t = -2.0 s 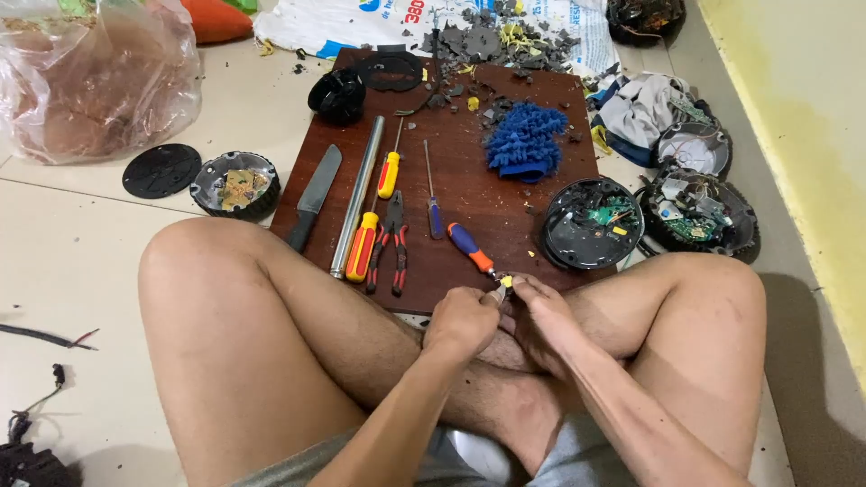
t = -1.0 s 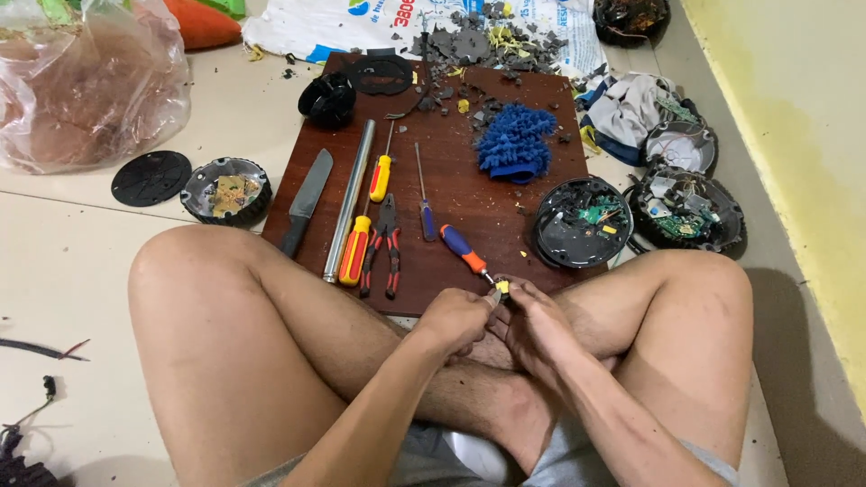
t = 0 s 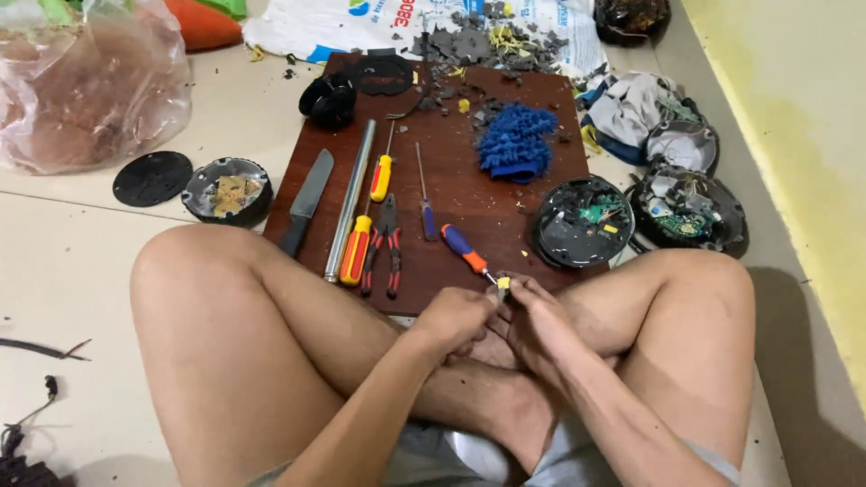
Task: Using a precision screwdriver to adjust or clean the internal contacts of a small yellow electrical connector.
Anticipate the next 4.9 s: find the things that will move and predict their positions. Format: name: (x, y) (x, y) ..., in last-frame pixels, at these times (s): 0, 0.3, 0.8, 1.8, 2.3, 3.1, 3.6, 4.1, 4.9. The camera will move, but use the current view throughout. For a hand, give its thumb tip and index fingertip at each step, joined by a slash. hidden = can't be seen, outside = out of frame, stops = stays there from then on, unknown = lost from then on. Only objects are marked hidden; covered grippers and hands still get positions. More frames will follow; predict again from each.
small yellow connector: (503, 284) (501, 286) (502, 287) (497, 292) (499, 291) (500, 291) (492, 305) (499, 282) (498, 280)
wooden-handled knife: (492, 296) (491, 299) (491, 299) (488, 300) (487, 300) (490, 302) (423, 345) (355, 304) hidden
left hand: (495, 300)/(497, 322) (494, 298)/(496, 322) (491, 301)/(493, 318) (475, 282)/(480, 301) (488, 307)/(492, 318) (484, 302)/(484, 313) (461, 275)/(465, 289) (483, 263)/(491, 258) (482, 291)/(493, 272)
right hand: (510, 282)/(506, 279) (508, 285)/(506, 279) (509, 282)/(504, 277) (500, 285)/(497, 286) (503, 287)/(498, 282) (505, 286)/(504, 277) (494, 295)/(484, 297) (507, 285)/(506, 288) (505, 282)/(494, 271)

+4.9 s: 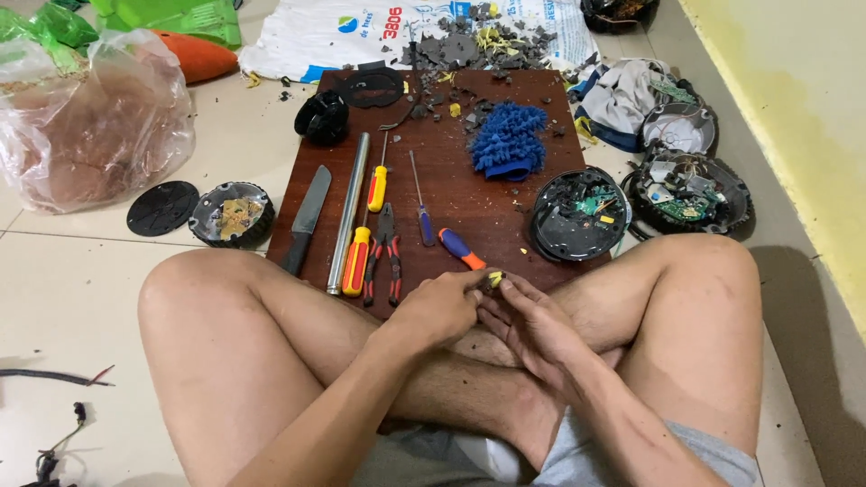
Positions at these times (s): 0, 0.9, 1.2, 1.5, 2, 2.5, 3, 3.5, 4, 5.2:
small yellow connector: (494, 280) (489, 291) (488, 293) (484, 290) (483, 291) (488, 293) (486, 295) (481, 299) (483, 303) (497, 290)
wooden-handled knife: hidden hidden (429, 399) (453, 404) (455, 405) (417, 374) (419, 364) (419, 372) (424, 365) (442, 359)
left hand: (478, 292)/(489, 272) (477, 307)/(489, 289) (482, 302)/(491, 289) (474, 295)/(484, 284) (469, 299)/(477, 289) (480, 296)/(470, 288) (487, 302)/(478, 299) (480, 306)/(469, 311) (486, 301)/(466, 305) (466, 289)/(459, 288)
right hand: (500, 281)/(491, 271) (490, 289)/(485, 284) (486, 291)/(481, 288) (486, 286)/(479, 287) (484, 295)/(481, 295) (488, 294)/(475, 285) (485, 296)/(470, 290) (481, 301)/(467, 296) (481, 297)/(477, 311) (498, 282)/(494, 286)

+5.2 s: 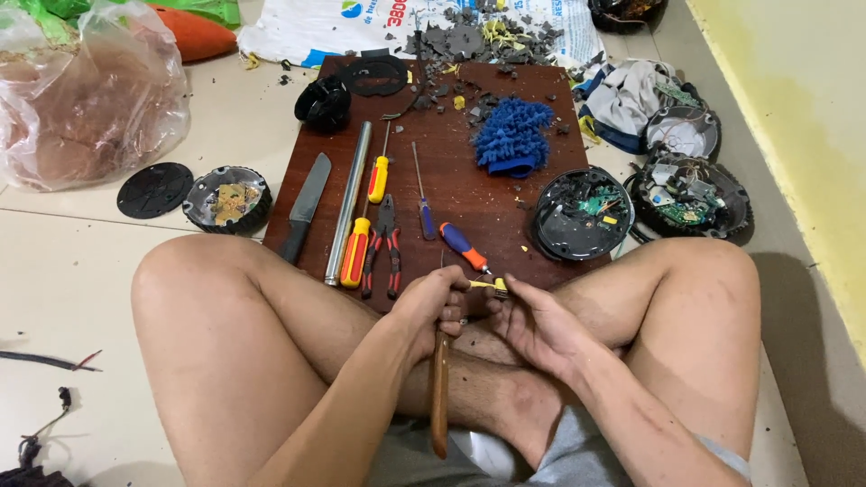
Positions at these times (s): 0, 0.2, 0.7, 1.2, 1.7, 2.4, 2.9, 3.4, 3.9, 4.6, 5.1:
wooden-handled knife: (441, 354) (440, 354) (442, 349) (426, 332) (433, 355) (435, 372) stops
pointed yellow tape strip: (480, 284) (477, 289) (474, 282) (447, 249) (437, 270) (427, 273) stops
left hand: (468, 285)/(460, 283) (468, 286)/(463, 286) (460, 281)/(455, 282) (437, 263)/(425, 267) (434, 266)/(463, 285) (476, 297)/(482, 310) stops

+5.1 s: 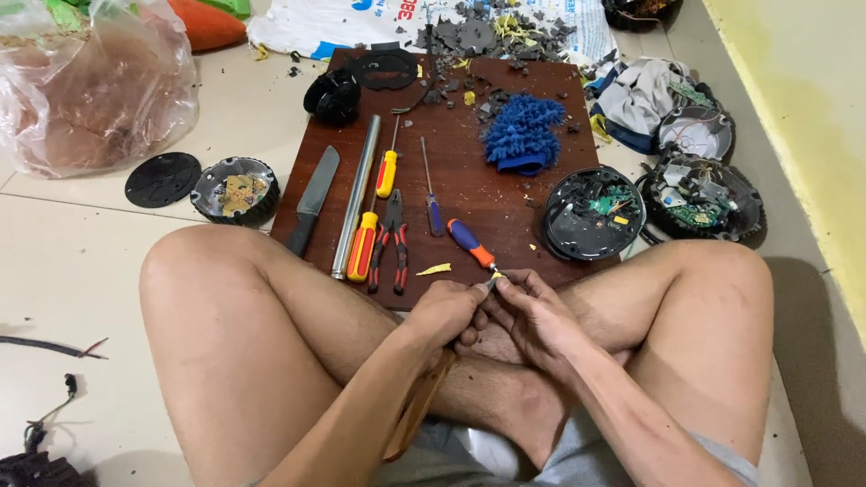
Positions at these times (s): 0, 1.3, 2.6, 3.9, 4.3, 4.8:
wooden-handled knife: (438, 369) (464, 370) (441, 351) (444, 346) (444, 345) (432, 300)
short yellow tape scrap: hidden hidden hidden (481, 278) (469, 258) (460, 250)
left hand: (481, 289)/(489, 310) (475, 260)/(477, 286) (486, 289)/(484, 295) (467, 278)/(467, 279) (465, 268)/(461, 272) (454, 234)/(446, 227)
right hand: (494, 280)/(494, 276) (501, 279)/(501, 273) (490, 283)/(489, 281) (504, 275)/(501, 279) (514, 273)/(512, 271) (519, 272)/(515, 266)

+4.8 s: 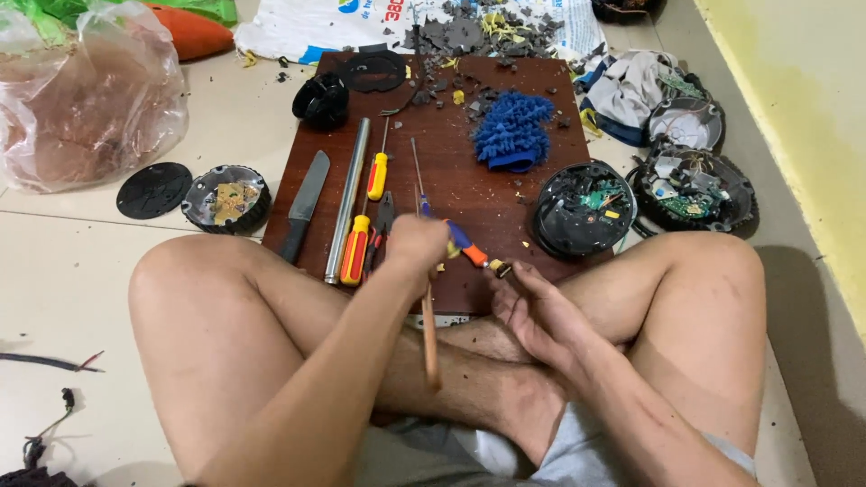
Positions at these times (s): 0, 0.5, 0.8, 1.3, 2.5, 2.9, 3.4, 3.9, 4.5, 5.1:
small yellow connector: (499, 268) (503, 266) (499, 268) (493, 276) (488, 280) (489, 284) (485, 291) (483, 296) (486, 291) (490, 288)
wooden-handled knife: (426, 300) (428, 376) (459, 380) (460, 381) (489, 384) (454, 378) (441, 357) stops
left hand: (445, 234)/(438, 227) (477, 284)/(483, 311) (489, 289)/(499, 309) (484, 292)/(497, 313) (473, 285)/(490, 301) (476, 286)/(486, 302) (478, 296)/(475, 299) (476, 285)/(464, 299) (482, 283)/(476, 299) (479, 292)/(473, 300)
right hand: (512, 270)/(508, 264) (512, 264)/(513, 267) (508, 269)/(492, 266) (497, 266)/(487, 278) (488, 278)/(481, 292) (495, 274)/(483, 282) (492, 281)/(483, 286) (484, 282)/(477, 299) (490, 281)/(481, 282) (496, 275)/(489, 278)

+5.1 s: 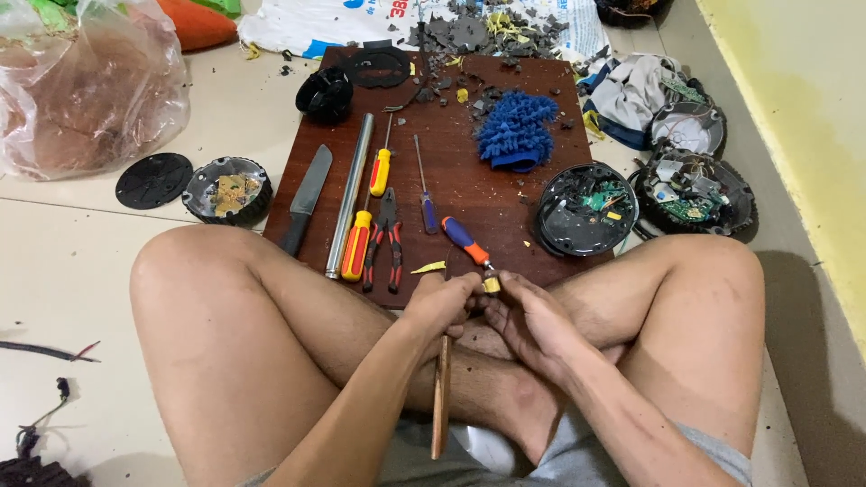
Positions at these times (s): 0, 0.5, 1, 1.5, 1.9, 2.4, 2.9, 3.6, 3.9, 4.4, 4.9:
small yellow connector: (491, 285) (494, 281) (498, 283) (502, 289) (503, 284) (494, 285) (494, 279) (493, 272) (486, 276) (486, 272) (486, 268)
wooden-handled knife: (444, 356) (445, 352) (447, 350) (448, 348) (448, 346) (446, 338) (444, 329) (441, 325) (442, 338) stops
curly yellow tape strip: hidden (481, 282) (479, 283) (480, 283) (475, 280) (464, 272) (456, 264) (434, 245) (415, 217) stops
left hand: (481, 289)/(474, 297) (474, 283)/(472, 284) (469, 281)/(464, 282) (462, 278)/(456, 279) (459, 277)/(452, 279) (450, 266)/(443, 271) (431, 258)/(429, 262) (428, 249)/(428, 255) (478, 264)/(470, 257) (490, 273)/(478, 270) (477, 267)/(470, 271)
right hand: (498, 273)/(491, 276) (495, 273)/(496, 271) (506, 266)/(493, 268) (507, 284)/(498, 270) (512, 282)/(505, 269) (499, 280)/(496, 267) (503, 281)/(499, 264) (503, 269)/(502, 265) (497, 269)/(495, 274) (501, 268)/(495, 283) (468, 283)/(472, 292)

